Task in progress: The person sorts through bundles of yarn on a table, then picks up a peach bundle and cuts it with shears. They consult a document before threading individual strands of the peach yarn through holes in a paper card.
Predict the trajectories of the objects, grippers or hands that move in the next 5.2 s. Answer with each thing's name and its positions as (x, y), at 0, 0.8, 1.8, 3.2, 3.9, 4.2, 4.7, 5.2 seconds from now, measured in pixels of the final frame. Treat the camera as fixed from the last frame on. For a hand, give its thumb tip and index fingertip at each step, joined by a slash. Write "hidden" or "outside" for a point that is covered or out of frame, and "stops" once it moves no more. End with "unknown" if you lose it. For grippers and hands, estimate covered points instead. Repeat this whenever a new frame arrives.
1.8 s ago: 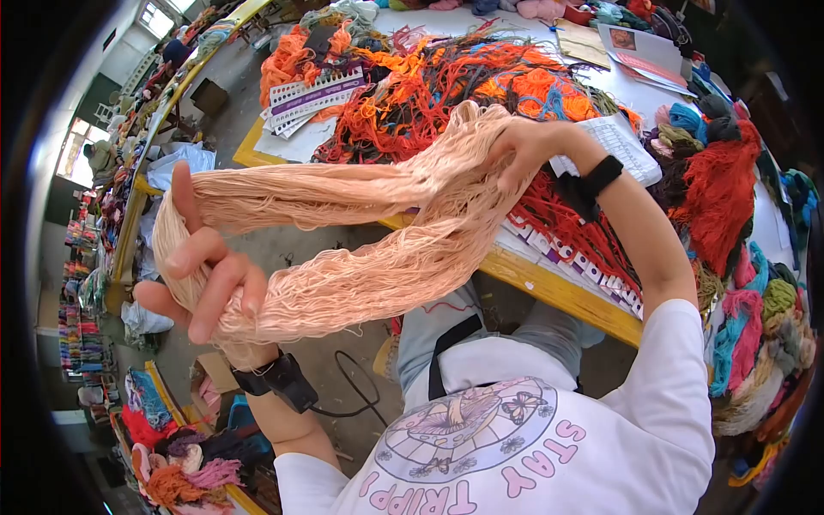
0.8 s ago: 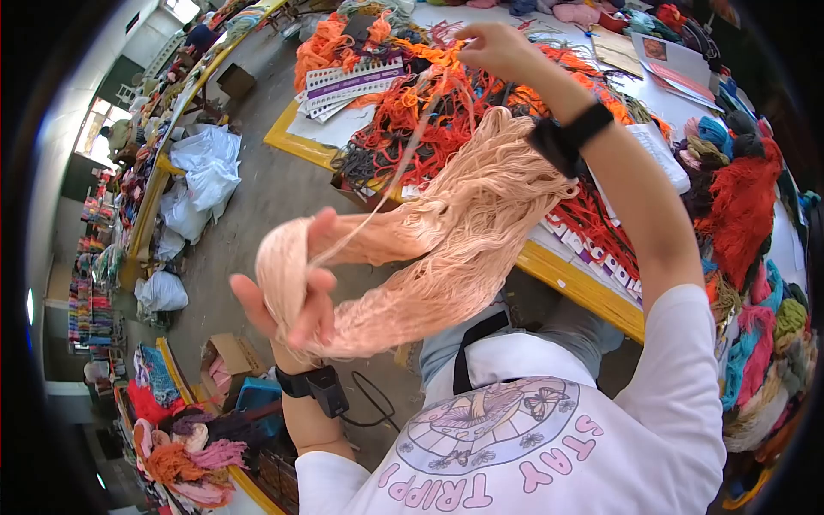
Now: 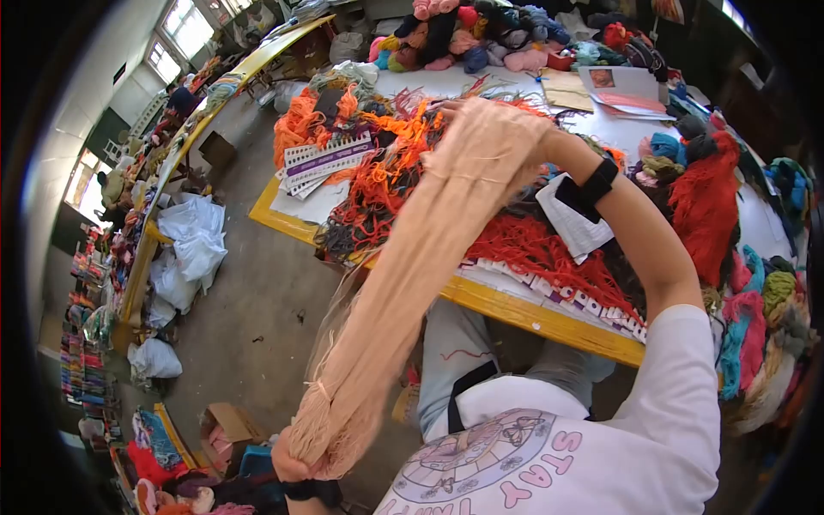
peach yarn skein: (406, 277) (354, 248) (363, 251) (290, 252) (424, 288) (351, 307) (349, 266) (342, 310)
left hand: (285, 452)/(298, 402) (311, 345)/(304, 323) (334, 316)/(377, 289) (113, 313)/(266, 190) (298, 438)/(310, 413) (304, 346)/(310, 304) (313, 318)/(371, 295) (242, 426)/(255, 390)
right hand: (475, 166)/(442, 119) (340, 223)/(309, 180) (348, 264)/(321, 236) (375, 319)/(359, 307) (502, 178)/(487, 126) (325, 318)/(279, 252) (339, 285)/(324, 259) (417, 238)/(396, 196)

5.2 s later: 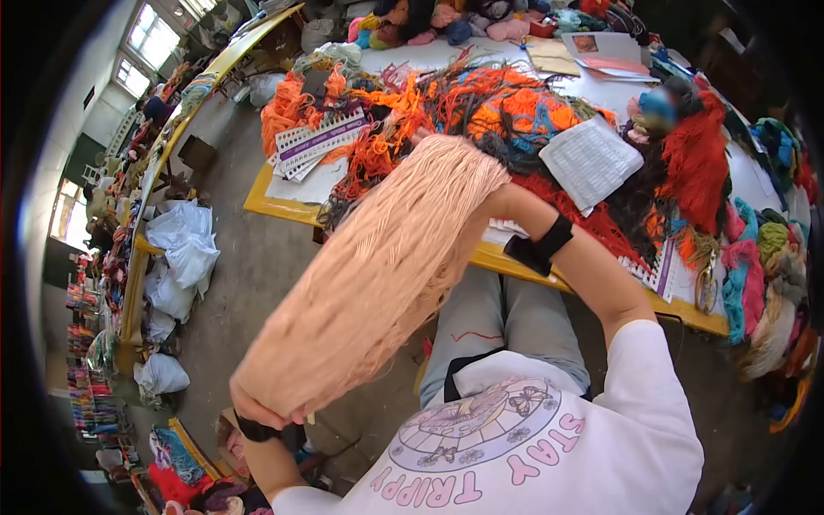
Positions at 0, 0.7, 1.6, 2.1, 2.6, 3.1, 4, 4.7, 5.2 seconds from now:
peach yarn skein: (373, 277) (435, 241) (437, 283) (459, 273) (424, 320) (396, 309) (404, 277) (407, 285) (410, 291)
gold-handled shears: (707, 283) (707, 283) (707, 283) (707, 283) (711, 272) (710, 335) (458, 305) (451, 306) (443, 306)
left hand: (278, 421)/(287, 377) (368, 326)/(359, 293) (411, 376)/(419, 341) (461, 346)/(482, 330) (360, 288)/(376, 291) (385, 291)/(393, 294) (415, 276)/(415, 278) (407, 280)/(414, 287) (421, 290)/(422, 301)
right hand: (435, 199)/(412, 159) (395, 229)/(371, 178) (414, 276)/(389, 233) (427, 322)/(398, 280) (705, 286)/(721, 279) (700, 340)/(700, 323) (450, 309)/(456, 326) (449, 313)/(455, 325) (440, 316)/(452, 327)

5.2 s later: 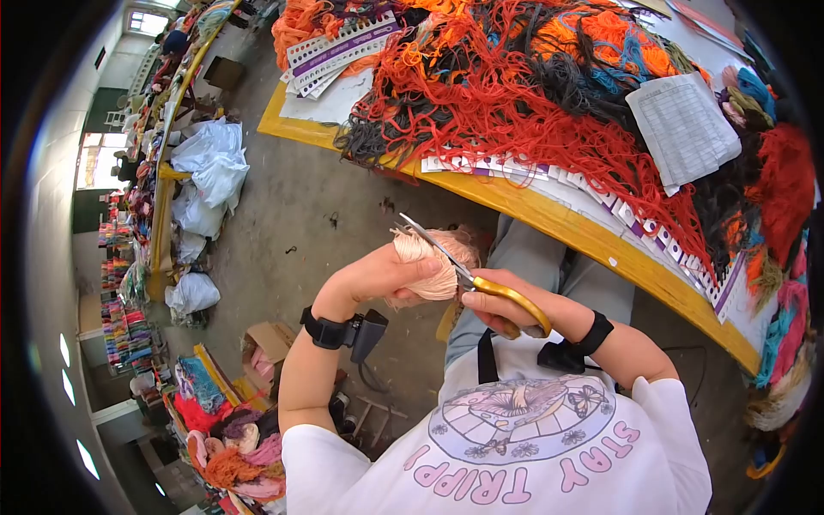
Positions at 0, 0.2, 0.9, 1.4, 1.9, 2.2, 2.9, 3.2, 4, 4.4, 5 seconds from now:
peach yarn skein: (431, 261) (428, 269) (413, 249) (422, 254) (434, 244) (420, 246) (392, 254) (411, 257) (316, 219) (436, 236) (392, 221)
gold-handled shears: (474, 281) (475, 286) (489, 264) (468, 278) (468, 281) (470, 282) (480, 280) (468, 273) (411, 203) (546, 108) (470, 315)
left hand: (445, 265)/(446, 273) (437, 267)/(440, 274) (405, 220)/(415, 250) (418, 245)/(421, 275) (409, 239)/(405, 247) (402, 243)/(404, 249) (360, 220)/(383, 226) (386, 232)/(407, 242) (240, 226)/(295, 160) (435, 310)/(456, 275) (425, 251)/(409, 218)
right hand: (466, 299)/(480, 310) (473, 302)/(485, 313) (486, 271)/(484, 292) (469, 288)/(458, 309) (464, 296)/(475, 313) (466, 299)/(482, 316) (484, 284)/(471, 309) (477, 255)/(445, 299) (370, 271)/(364, 214) (493, 137)/(494, 107) (500, 337)/(480, 331)

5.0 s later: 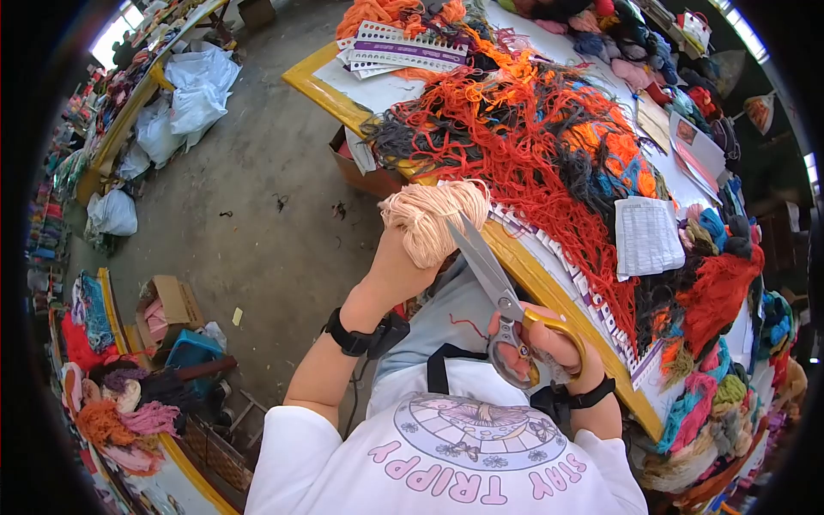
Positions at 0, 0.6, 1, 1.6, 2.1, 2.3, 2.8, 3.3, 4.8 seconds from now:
peach yarn skein: (434, 216) (428, 228) (436, 236) (434, 246) (371, 242) (433, 266) (429, 271) (429, 288) (372, 191)
gold-handled shears: (512, 309) (508, 290) (517, 252) (558, 237) (635, 260) (527, 232) (510, 215) (449, 239) (497, 133)
left hand: (450, 253)/(453, 220) (441, 262)/(452, 234) (437, 271)/(449, 248) (414, 286)/(424, 265) (390, 272)/(390, 244) (424, 295)/(447, 265) (418, 299)/(423, 259) (414, 309)/(427, 277) (322, 213)/(399, 184)
right hand: (543, 326)/(496, 331) (529, 298)/(491, 313) (537, 240)/(496, 266) (577, 217)/(535, 248) (617, 261)/(615, 244) (510, 256)/(519, 213) (514, 241)/(519, 211) (462, 254)/(461, 221) (466, 100)/(413, 95)

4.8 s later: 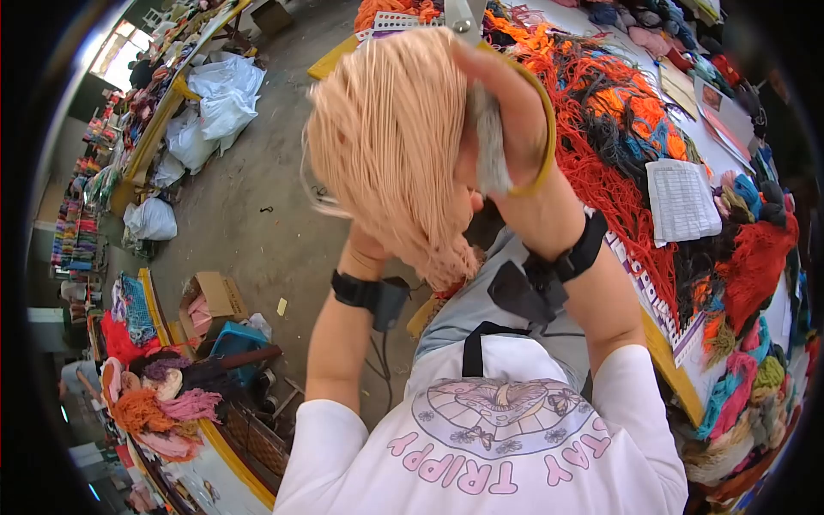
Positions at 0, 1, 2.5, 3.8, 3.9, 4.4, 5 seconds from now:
peach yarn skein: (393, 148) (471, 184) (428, 149) (432, 275) (435, 277) (446, 272) (432, 270)
gold-handled shears: (496, 77) (550, 267) (549, 251) (518, 274) (507, 275) (485, 285) (467, 290)
left hand: (349, 175)/(423, 149) (399, 119)/(438, 108) (295, 16)/(324, 17) (374, 268)/(377, 271) (390, 267)/(394, 271) (424, 265)/(421, 266) (390, 263)/(403, 259)
right hand: (461, 51)/(415, 53) (598, 304)/(531, 285) (540, 270)/(550, 244) (516, 291)/(512, 283) (505, 289)/(504, 289) (483, 293)/(487, 303) (465, 280)/(463, 307)

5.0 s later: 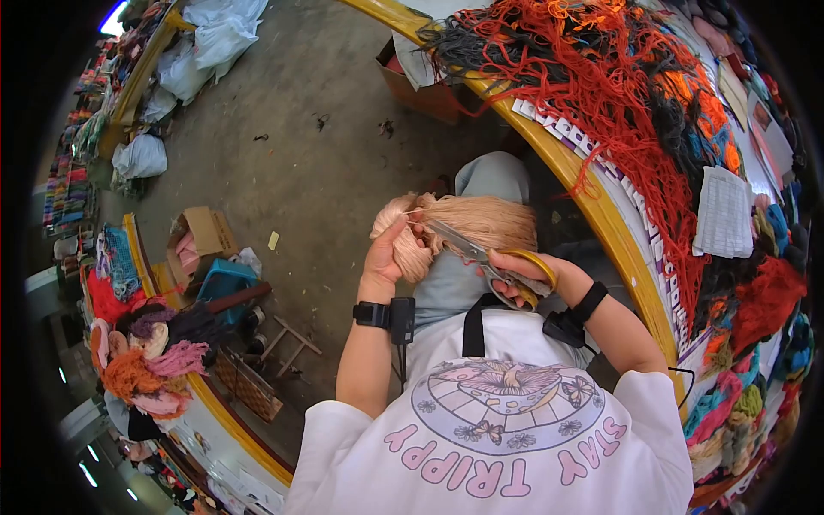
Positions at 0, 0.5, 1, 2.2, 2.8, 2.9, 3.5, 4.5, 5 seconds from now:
peach yarn skein: (451, 229) (448, 230) (448, 230) (390, 230) (336, 223) (334, 215) (477, 209) (477, 209) (487, 207)
gold-handled shears: (492, 261) (489, 253) (484, 249) (575, 268) (663, 318) (672, 316) (582, 301) (557, 281) (567, 280)
left hand: (402, 216)/(417, 212) (408, 220)/(424, 211) (406, 218)/(425, 207) (233, 246)/(234, 241) (214, 195)/(228, 184) (217, 182)/(228, 178) (492, 229)/(488, 205) (500, 218)/(499, 204) (511, 216)/(514, 200)
right hand: (492, 252)/(484, 279) (488, 237)/(478, 267) (490, 229)/(475, 265) (585, 284)/(586, 260) (640, 319)/(668, 304) (647, 326)/(668, 309) (577, 323)/(577, 305) (559, 284)/(541, 294) (574, 289)/(548, 295)

